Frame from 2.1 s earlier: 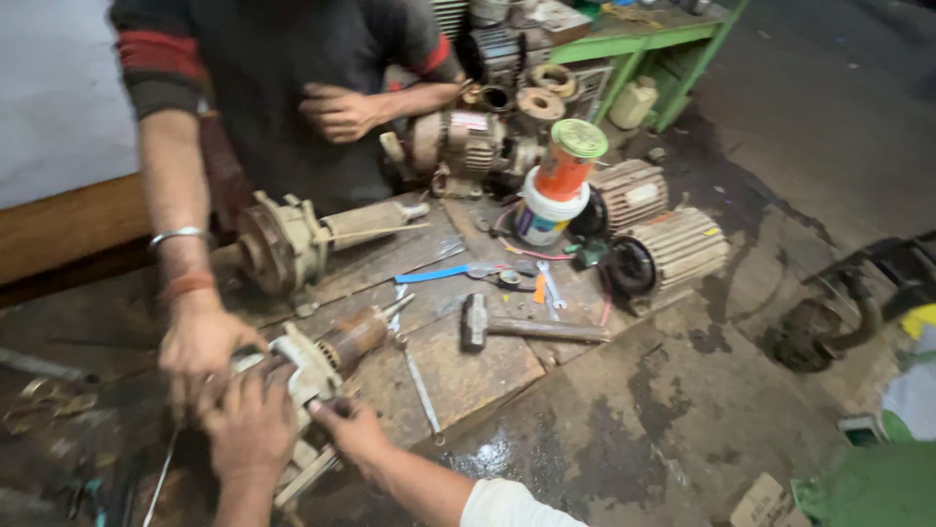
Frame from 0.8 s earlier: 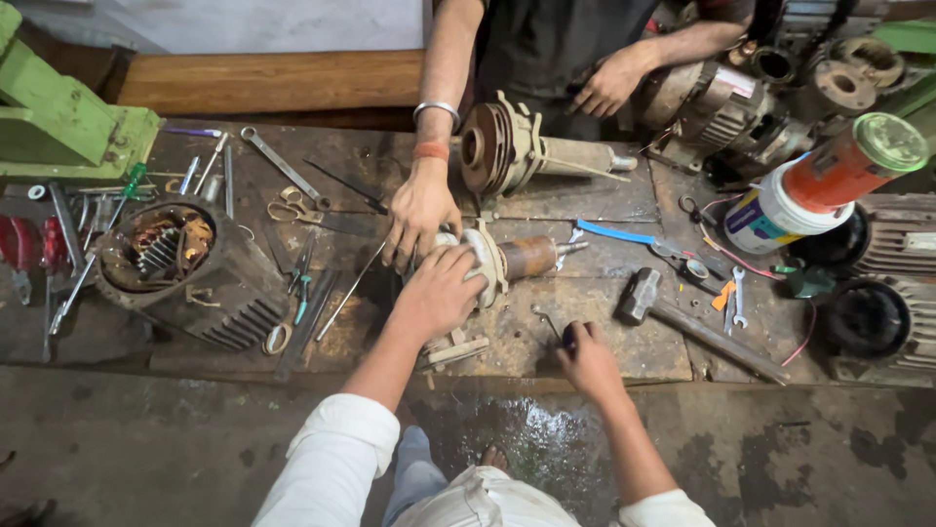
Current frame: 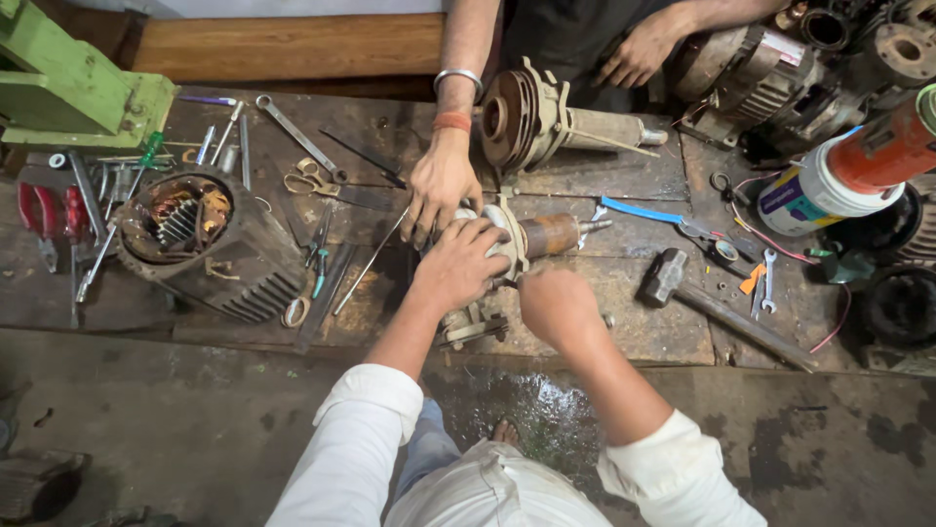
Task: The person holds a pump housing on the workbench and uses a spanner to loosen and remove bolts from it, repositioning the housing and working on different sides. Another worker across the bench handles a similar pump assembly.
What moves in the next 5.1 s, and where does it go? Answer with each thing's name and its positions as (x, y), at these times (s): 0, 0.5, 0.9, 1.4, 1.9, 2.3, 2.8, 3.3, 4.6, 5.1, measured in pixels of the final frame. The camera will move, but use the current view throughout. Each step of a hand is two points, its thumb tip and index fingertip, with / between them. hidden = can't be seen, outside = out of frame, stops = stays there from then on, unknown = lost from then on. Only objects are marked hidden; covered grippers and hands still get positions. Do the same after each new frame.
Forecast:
offset ring spanner: (519, 287) (519, 309) (512, 314) (528, 306) (515, 275) (512, 315) (530, 306) (514, 281) (534, 291) (523, 283)
left hand: (487, 277)/(502, 264) (491, 276)/(502, 263) (488, 280)/(498, 272) (495, 276)/(504, 270) (505, 266)/(508, 242) (498, 271)/(518, 247) (496, 275)/(512, 266) (495, 271)/(510, 264) (490, 277)/(507, 257) (490, 280)/(510, 265)
right hand: (538, 293)/(539, 294) (512, 317)/(517, 296) (516, 322)/(518, 317) (532, 316)/(537, 307) (537, 275)/(540, 280) (514, 321)/(508, 305) (524, 310)/(527, 296) (536, 284)/(538, 289) (544, 306)/(545, 299) (548, 291)/(548, 294)

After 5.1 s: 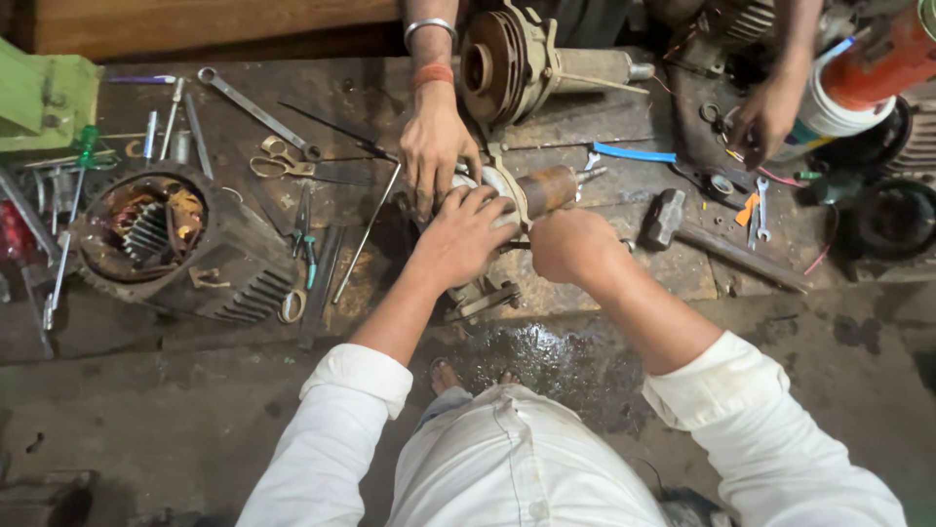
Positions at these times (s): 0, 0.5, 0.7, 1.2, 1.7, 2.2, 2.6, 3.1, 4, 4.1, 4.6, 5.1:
offset ring spanner: (526, 244) (523, 279) (527, 288) (532, 265) (529, 259) (527, 290) (534, 267) (527, 254) (531, 268) (531, 260) (518, 245) hidden
left hand: (493, 246)/(511, 228) (498, 246)/(507, 237) (496, 249)/(500, 243) (498, 246)/(502, 238) (502, 246)/(503, 236) (495, 248)/(502, 241) (498, 246)/(503, 239) (500, 245)/(505, 235) (499, 247)/(501, 241) (499, 245)/(502, 238) stops
right hand: (553, 249)/(553, 252) (527, 265)/(520, 254) (518, 284)/(513, 263) (533, 270)/(536, 264) (542, 272)/(542, 273) (524, 289)/(524, 271) (541, 276)/(541, 264) (543, 271)/(539, 260) (536, 275)/(539, 270) (546, 273)/(551, 276) (547, 238)/(547, 240) (541, 253)/(546, 261)

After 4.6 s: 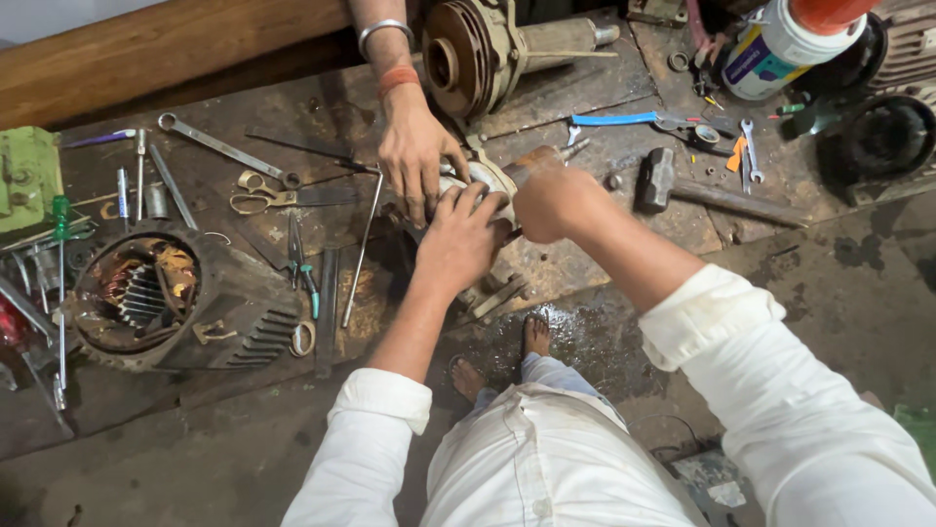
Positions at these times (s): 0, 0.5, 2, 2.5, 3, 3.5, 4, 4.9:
offset ring spanner: (516, 233) hidden (504, 231) (525, 277) (534, 256) (523, 247) (515, 267) (525, 236)
left hand: (502, 234)/(500, 227) (492, 235)/(498, 223) (490, 230)/(496, 212) (496, 237)/(501, 226) (495, 245)/(498, 234) stops
right hand: (543, 220)/(544, 221) (541, 236)/(546, 243) (532, 220)/(534, 223) (528, 285)/(524, 261) (543, 272)/(534, 247) (545, 266)/(541, 254) (515, 272)/(508, 247) (538, 243)/(541, 242)

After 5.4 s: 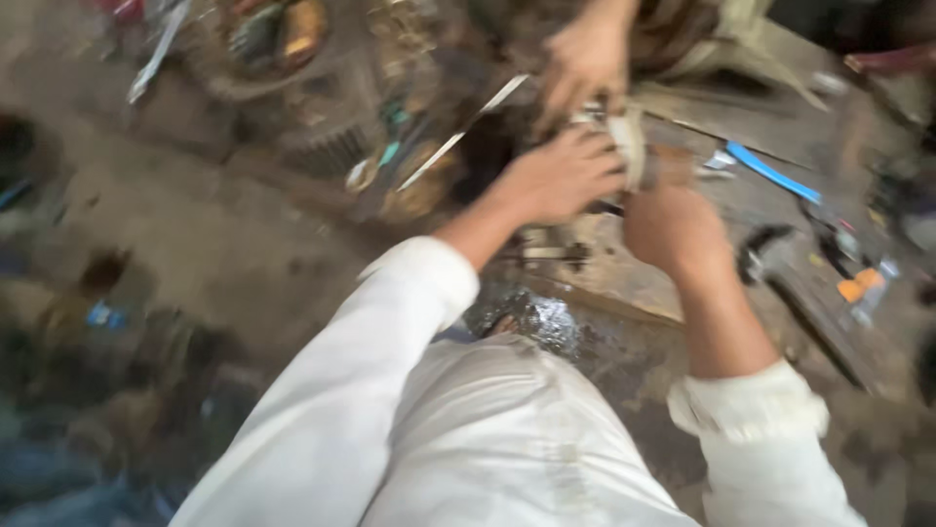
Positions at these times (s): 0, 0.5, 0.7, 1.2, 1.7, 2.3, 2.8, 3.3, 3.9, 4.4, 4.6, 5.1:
pump housing with rotor shaft: (603, 164) (604, 156) (612, 159) (600, 167) (587, 166) (588, 167) (586, 166) (589, 165) (586, 166) (586, 167) (583, 166) (578, 164)
offset ring spanner: (614, 209) (621, 198) (613, 217) (597, 248) (613, 219) (590, 244) (589, 242) (600, 243) (608, 213) (583, 247) (586, 241) (610, 245)
left hand: (589, 191)/(620, 178) (606, 181)/(642, 151) (621, 186)/(642, 168) (579, 214)/(609, 188) (583, 200)/(592, 199) (584, 201)/(597, 197) (576, 206)/(591, 204) (582, 216)/(599, 200) stops
right hand: (642, 212)/(647, 223) (642, 193)/(651, 190) (629, 215)/(642, 220) (582, 256)/(597, 220) (609, 238)/(610, 232) (580, 253)/(589, 239) (573, 251)/(582, 244) (585, 250)/(596, 244) (621, 227)/(631, 237) (571, 270)/(587, 244) (568, 262)/(582, 238) (598, 248)/(605, 244)

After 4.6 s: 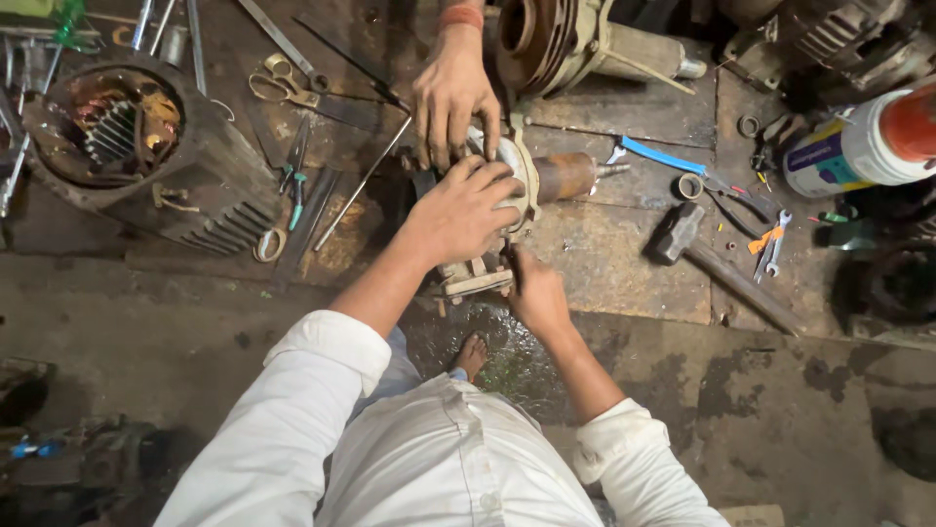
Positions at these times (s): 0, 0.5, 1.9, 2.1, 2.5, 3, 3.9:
offset ring spanner: (512, 259) (532, 259) (528, 265) (537, 245) (531, 237) (515, 268) (630, 244)
left hand: (498, 232)/(511, 217) (502, 230)/(516, 214) (496, 232)/(509, 215) (495, 232)/(505, 218) (496, 229)/(508, 212) (492, 225)/(512, 203) (504, 192)/(496, 159)
right hand: (506, 278)/(514, 252) (529, 259)/(536, 253) (520, 270)/(527, 260) (536, 246)/(547, 248) (544, 241)/(553, 249) (503, 273)/(500, 254) (498, 217)/(483, 229)

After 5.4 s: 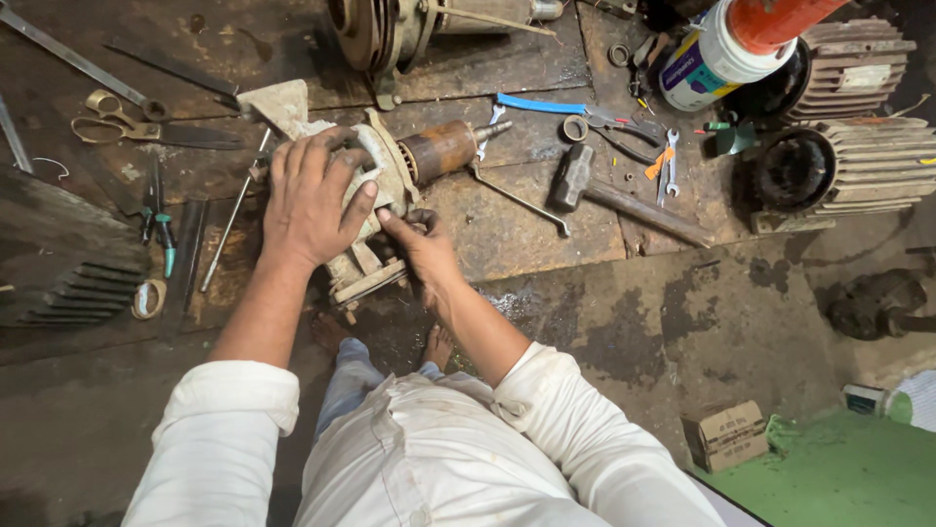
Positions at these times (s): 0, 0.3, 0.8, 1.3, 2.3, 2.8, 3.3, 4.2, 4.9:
pump housing with rotor shaft: (358, 179) (357, 175) (371, 178) (356, 179) (387, 202) (390, 226) (393, 231) (365, 178) (370, 199)
offset ring spanner: (521, 202) (521, 202) (521, 202) (506, 183) (439, 288) (408, 193) (496, 268) (437, 215) (438, 167)
small metal bolt: (418, 227) (467, 214) (547, 192) (625, 171) stops
left hand: (373, 186)/(358, 155) (370, 185)/(355, 154) (360, 172)/(346, 140) (366, 320)/(326, 284) (424, 301)/(374, 271) (349, 143)/(320, 167) (369, 177)/(324, 127) (366, 179)/(337, 149) (332, 27)/(313, 37)
right hand: (380, 214)/(398, 215) (539, 178)/(546, 171) (615, 156)/(631, 148) (528, 194)/(527, 181) (459, 278)/(453, 271) (401, 161)/(419, 171) (478, 252)/(492, 227) (412, 213)/(420, 216) (416, 186)/(438, 214)

